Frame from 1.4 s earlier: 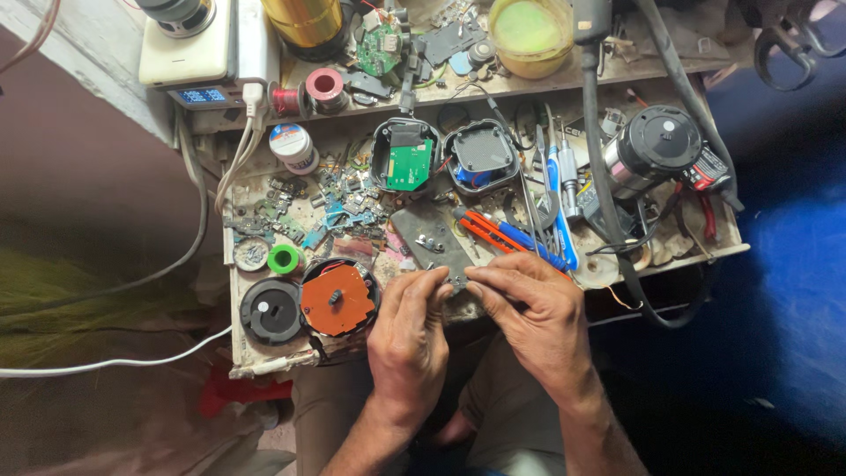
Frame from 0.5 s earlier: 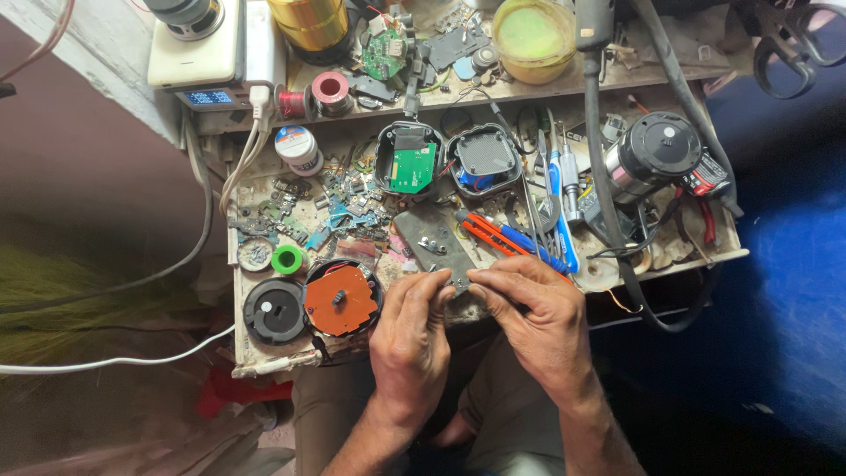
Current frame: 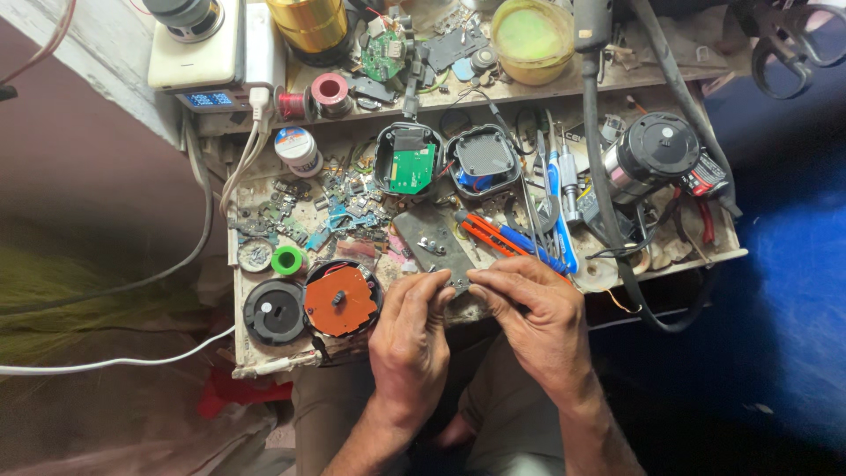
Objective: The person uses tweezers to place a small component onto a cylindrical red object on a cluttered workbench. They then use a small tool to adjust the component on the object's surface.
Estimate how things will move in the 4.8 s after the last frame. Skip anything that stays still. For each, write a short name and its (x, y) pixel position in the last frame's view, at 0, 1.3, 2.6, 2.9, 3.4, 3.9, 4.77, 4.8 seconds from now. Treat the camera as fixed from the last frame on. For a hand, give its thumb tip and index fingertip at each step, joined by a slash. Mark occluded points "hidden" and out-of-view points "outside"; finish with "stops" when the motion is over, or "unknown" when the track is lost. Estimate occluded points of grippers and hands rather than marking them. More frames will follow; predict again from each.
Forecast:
small silver metal component: (459, 283) (463, 330) (369, 302) (369, 296) (395, 296) (407, 296) stops
left hand: (445, 293)/(440, 272) (444, 340)/(443, 320) (348, 326)/(343, 291) (346, 316)/(338, 284) (372, 312)/(370, 282) (387, 307)/(384, 284) stops
right hand: (474, 295)/(474, 272) (473, 340)/(471, 314) (391, 315)/(383, 287) (391, 308)/(386, 280) (416, 307)/(413, 281) (424, 308)/(422, 284) stops

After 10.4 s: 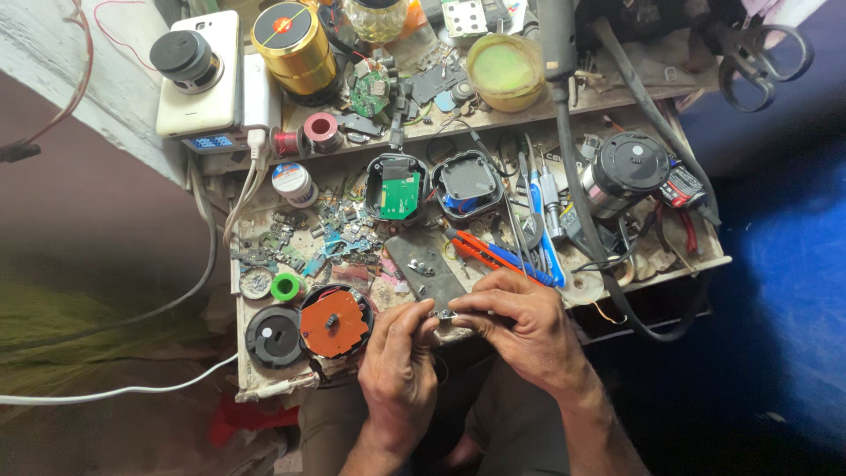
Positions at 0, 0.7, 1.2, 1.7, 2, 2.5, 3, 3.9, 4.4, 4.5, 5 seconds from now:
right hand: (459, 323)/(455, 303) (454, 318)/(451, 297) (454, 318)/(451, 297) (455, 318)/(452, 297) (453, 319)/(448, 296) (452, 317)/(447, 296) (453, 317)/(446, 296) (450, 319)/(445, 293) (458, 310)/(454, 266) (463, 305)/(462, 263) (477, 304)/(479, 293)

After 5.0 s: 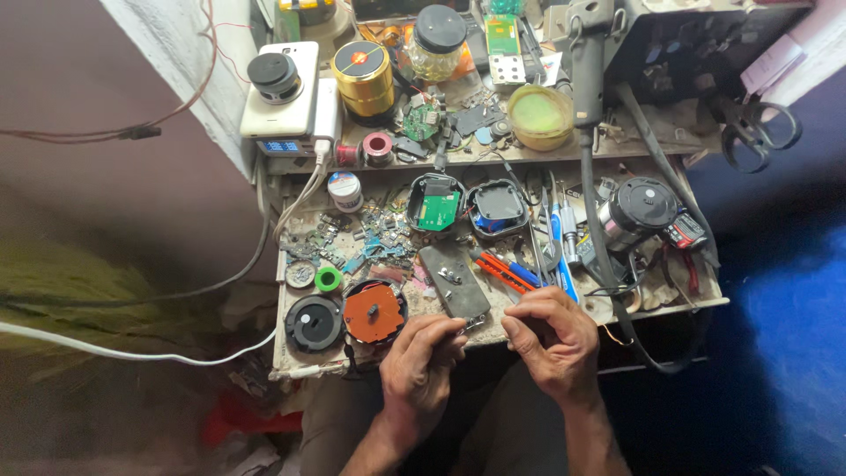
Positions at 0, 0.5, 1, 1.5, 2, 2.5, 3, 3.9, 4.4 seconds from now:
small silver metal component: (473, 323) (476, 327) (474, 327) (475, 327) (480, 329) (480, 320) (474, 321) (472, 420) (454, 443)
left hand: (455, 337)/(458, 320) (459, 339)/(458, 322) (460, 338)/(457, 321) (456, 342)/(458, 324) (455, 344)/(461, 327) (467, 345)/(465, 330) (466, 342)/(457, 325) (443, 438)/(457, 415) (425, 474)/(438, 448)
right hand: (507, 322)/(509, 313) (548, 329)/(519, 337) (549, 330)/(518, 338) (549, 336)/(519, 340) (550, 341)/(520, 342) (543, 337)/(516, 339) (545, 338)/(516, 338) (537, 343)/(515, 348) (522, 340)/(509, 345)

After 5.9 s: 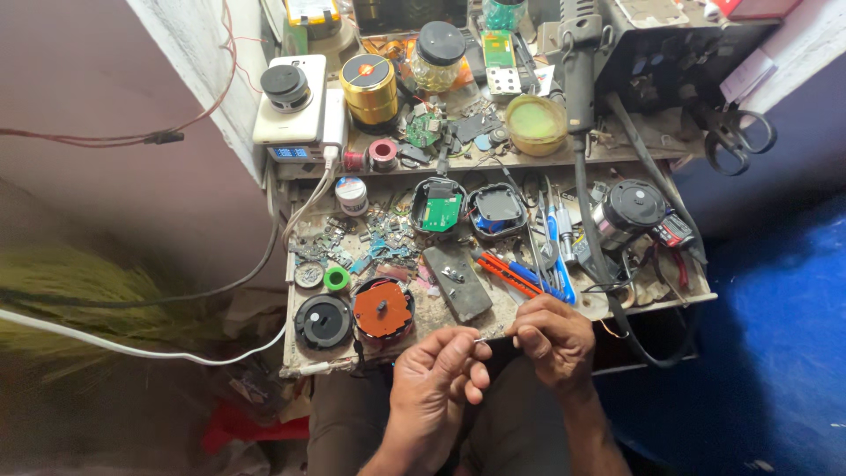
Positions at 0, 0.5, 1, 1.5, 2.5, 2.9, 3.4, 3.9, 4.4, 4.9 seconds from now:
small silver metal component: (485, 338) (481, 325) (491, 324) (492, 318) (494, 320) (507, 325) (514, 319) (513, 312) (511, 312) (511, 302)
left hand: (461, 340)/(474, 337) (452, 332)/(468, 329) (471, 336)/(481, 325) (472, 331)/(477, 313) (475, 330)/(477, 316) (484, 329)/(494, 319) (493, 326)/(504, 317) (496, 323)/(507, 314) (496, 317)/(510, 311) (481, 346)/(480, 327)
right hand: (522, 329)/(513, 332) (515, 329)/(513, 332) (493, 338)/(500, 323) (502, 322)/(504, 310) (494, 331)/(495, 310) (504, 341)/(501, 318) (516, 330)/(514, 314) (512, 326)/(514, 314) (511, 326)/(513, 317) (512, 313)/(515, 302)

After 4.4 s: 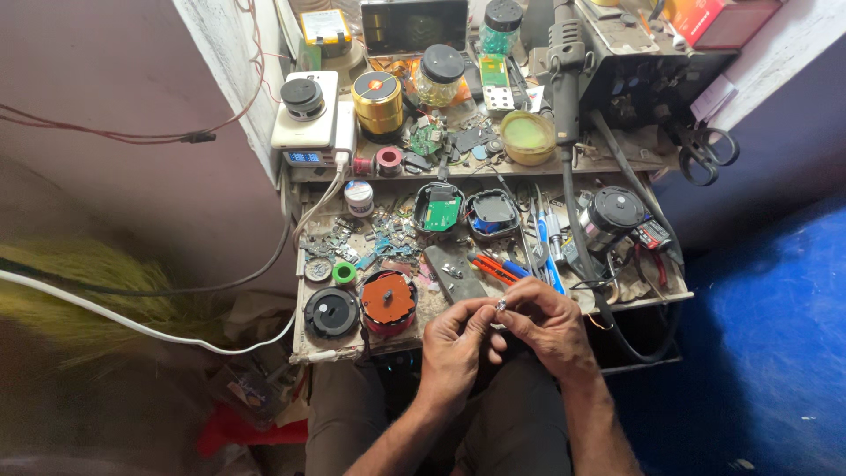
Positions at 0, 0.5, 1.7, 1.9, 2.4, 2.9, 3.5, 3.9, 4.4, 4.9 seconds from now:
small silver metal component: (502, 304) (502, 295) (478, 301) (480, 302) (481, 374) (500, 425) (456, 339) (463, 318) (465, 329) (478, 400)
left hand: (489, 309)/(501, 304) (475, 334)/(474, 317) (292, 285)/(283, 269) (289, 288)/(282, 269) (291, 287)/(286, 269) (298, 287)/(295, 269) (300, 289)/(298, 270) (305, 290)/(301, 271) stops
right hand: (503, 317)/(505, 309) (504, 306)/(506, 296) (486, 309)/(490, 297) (488, 311)/(491, 298) (492, 381)/(499, 359) (524, 442)/(522, 405) (469, 338)/(471, 330) (472, 326)/(474, 318) (470, 327)/(473, 321) (497, 394)/(493, 398)

